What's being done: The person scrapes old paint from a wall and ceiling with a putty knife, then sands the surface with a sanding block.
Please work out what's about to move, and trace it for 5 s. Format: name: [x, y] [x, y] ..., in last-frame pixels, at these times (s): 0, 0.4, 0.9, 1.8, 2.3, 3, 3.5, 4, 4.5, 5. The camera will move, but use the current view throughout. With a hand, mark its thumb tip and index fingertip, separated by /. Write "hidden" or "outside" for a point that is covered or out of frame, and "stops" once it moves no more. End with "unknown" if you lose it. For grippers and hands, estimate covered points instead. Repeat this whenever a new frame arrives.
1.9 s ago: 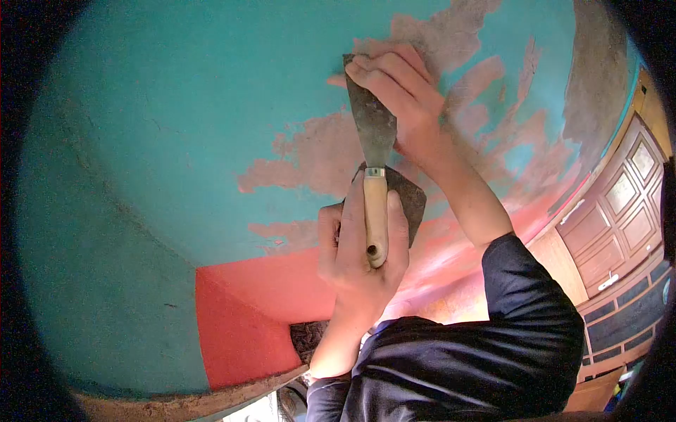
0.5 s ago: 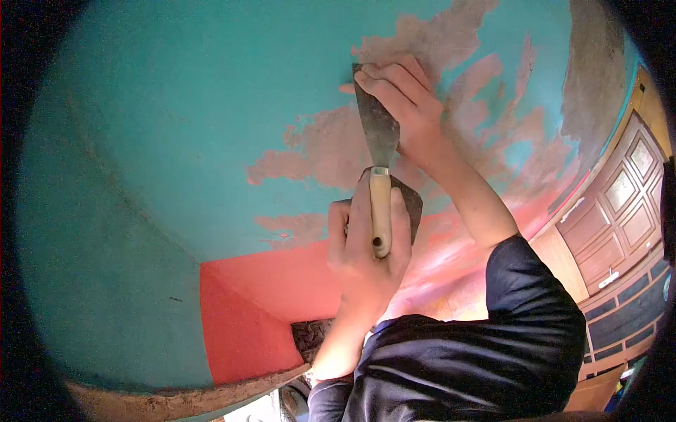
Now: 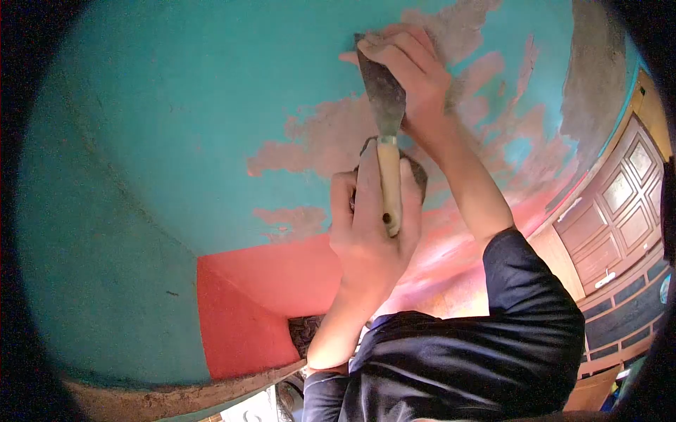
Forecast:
putty knife with wooden handle: [388, 132] [384, 144] [373, 130] [363, 159] [348, 136] [337, 151] [338, 169] [318, 143] [329, 183] [332, 188]
dark sanding pad: [393, 181] [392, 192] [386, 181] [377, 211] [367, 193] [358, 203] [357, 216] [351, 194] [352, 227] [359, 226]
left hand: [404, 173]/[381, 145] [402, 186]/[379, 164] [388, 174]/[365, 150] [377, 195]/[357, 176] [358, 180]/[339, 161] [353, 192]/[329, 171] [352, 204]/[333, 189] [336, 182]/[309, 162] [342, 214]/[323, 199] [347, 224]/[325, 208]
right hand: [365, 72]/[362, 50] [366, 79]/[364, 58] [354, 75]/[351, 53] [346, 100]/[331, 78] [339, 76]/[320, 49] [325, 92]/[306, 69] [324, 112]/[306, 91] [312, 89]/[293, 64] [311, 131]/[300, 111] [320, 136]/[303, 115]

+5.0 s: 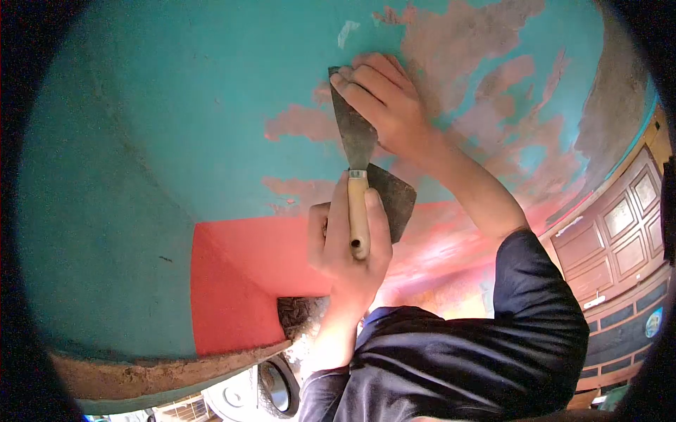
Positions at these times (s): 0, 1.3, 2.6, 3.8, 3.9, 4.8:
putty knife with wooden handle: [358, 160] [367, 165] [347, 117] [297, 257] [289, 276] [408, 202]
dark sanding pad: [382, 203] [386, 214] [372, 175] [323, 287] [316, 301] [304, 296]
left hand: [370, 199]/[348, 180] [371, 197]/[354, 177] [353, 158]/[334, 134] [304, 288]/[291, 274] [298, 306]/[291, 293] [308, 299]/[262, 300]
right hand: [349, 106]/[337, 81] [359, 111]/[346, 89] [344, 59]/[329, 34] [332, 211]/[314, 186] [336, 227]/[333, 205] [401, 200]/[403, 183]

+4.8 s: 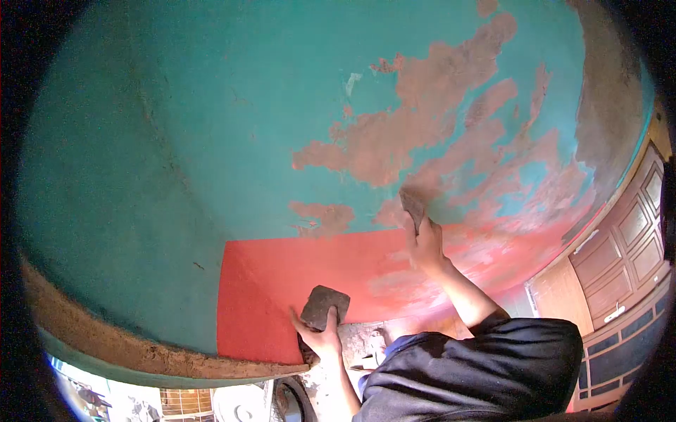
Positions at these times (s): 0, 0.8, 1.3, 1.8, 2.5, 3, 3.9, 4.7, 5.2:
putty knife with wooden handle: [416, 219] [489, 207] [490, 205] [488, 200] [489, 202] [486, 202] [502, 206] [504, 207] [496, 212]
dark sanding pad: [325, 307] [316, 191] [317, 149] [338, 112] [330, 85] [375, 109] [410, 55] [375, 92] [354, 110]
left hand: [329, 309]/[286, 309] [322, 197]/[302, 190] [328, 157]/[304, 142] [349, 125]/[346, 96] [335, 108]/[339, 71] [376, 120]/[377, 88] [416, 76]/[421, 42] [371, 117]/[384, 72] [356, 129]/[359, 94]
right hand: [410, 219]/[411, 203] [488, 197]/[481, 206] [489, 195]/[483, 205] [486, 190]/[480, 195] [489, 191]/[481, 200] [488, 192]/[479, 201] [503, 197]/[494, 205] [506, 198]/[497, 204] [497, 200]/[489, 209]

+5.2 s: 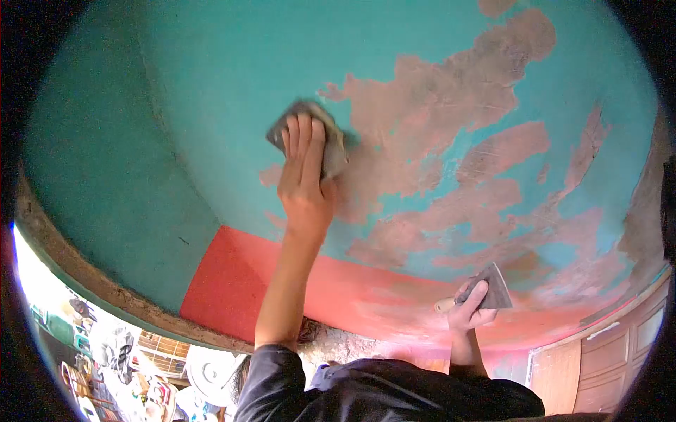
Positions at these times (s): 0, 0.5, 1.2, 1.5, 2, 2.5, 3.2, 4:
putty knife with wooden handle: [477, 295] [463, 308] [413, 305] [395, 337] [351, 337] [355, 343] [403, 359] [519, 334]
dark sanding pad: [308, 139] [279, 133] [341, 229] [296, 318] [325, 320] [338, 316] [377, 323] [421, 323]
left hand: [312, 159]/[314, 121] [292, 151]/[282, 110] [339, 244]/[351, 217] [286, 312]/[292, 307] [308, 313]/[327, 312] [323, 311]/[337, 311] [378, 332]/[379, 323] [423, 323]/[417, 318]
right hand: [484, 282]/[473, 288] [467, 293]/[453, 302] [402, 292]/[403, 280] [385, 336]/[392, 327] [351, 338]/[357, 331] [361, 354]/[359, 343] [400, 375]/[403, 364] [511, 352]/[513, 343]

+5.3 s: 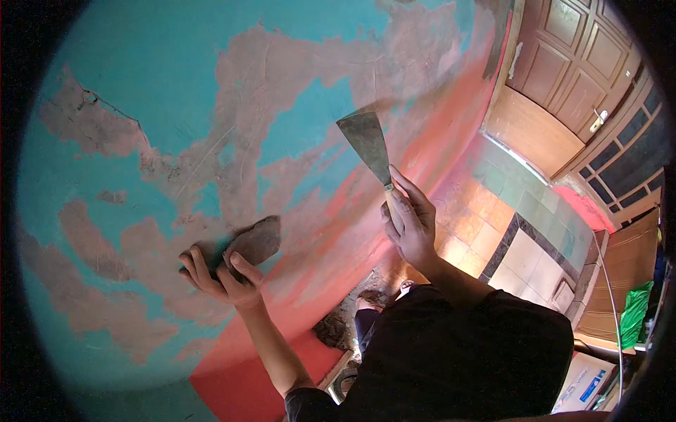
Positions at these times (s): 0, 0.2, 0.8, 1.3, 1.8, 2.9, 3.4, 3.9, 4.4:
putty knife with wooden handle: [383, 177] [385, 178] [383, 178] [381, 179] [378, 177] [346, 189] [349, 197] [341, 191] [320, 209]
dark sanding pad: [251, 245] [252, 244] [251, 244] [251, 244] [250, 244] [252, 242] [252, 242] [252, 242] [289, 260]
left hand: [231, 256]/[228, 258] [230, 256]/[228, 258] [227, 254]/[227, 262] [227, 253]/[225, 256] [227, 252]/[226, 257] [227, 249]/[225, 257] [228, 248]/[226, 256] [229, 249]/[227, 256] [274, 265]/[276, 269]
right hand: [396, 195]/[391, 169] [396, 193]/[391, 167] [394, 192]/[390, 164] [393, 192]/[388, 167] [387, 194]/[382, 166] [361, 206]/[354, 174] [364, 214]/[357, 184] [355, 211]/[347, 178] [337, 228]/[326, 194]

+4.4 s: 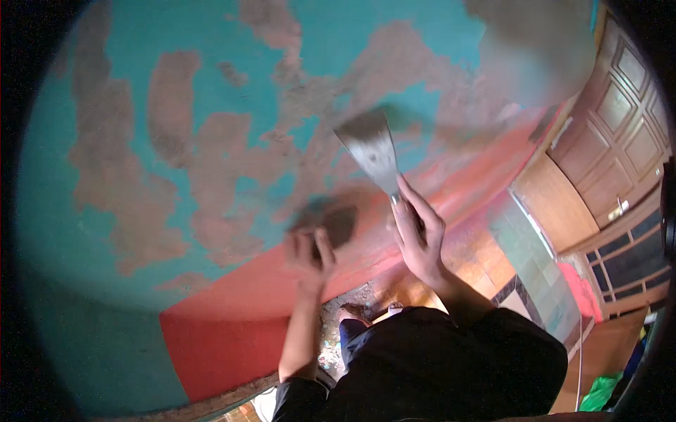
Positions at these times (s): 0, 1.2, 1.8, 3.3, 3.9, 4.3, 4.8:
putty knife with wooden handle: [390, 187] [303, 288] [295, 268] [297, 265] [295, 263] [289, 268] [302, 263]
dark sanding pad: [333, 228] [284, 300] [287, 274] [301, 272] [299, 271] [293, 272] [305, 271]
left hand: [318, 227]/[315, 232] [277, 290]/[280, 282] [283, 269]/[285, 266] [280, 254]/[294, 256] [280, 252]/[295, 260] [270, 255]/[286, 261] [282, 252]/[299, 257]
right hand: [399, 208]/[400, 176] [317, 292]/[310, 279] [311, 280]/[302, 268] [310, 278]/[297, 267] [306, 274]/[296, 265] [300, 278]/[290, 268] [316, 276]/[303, 265]

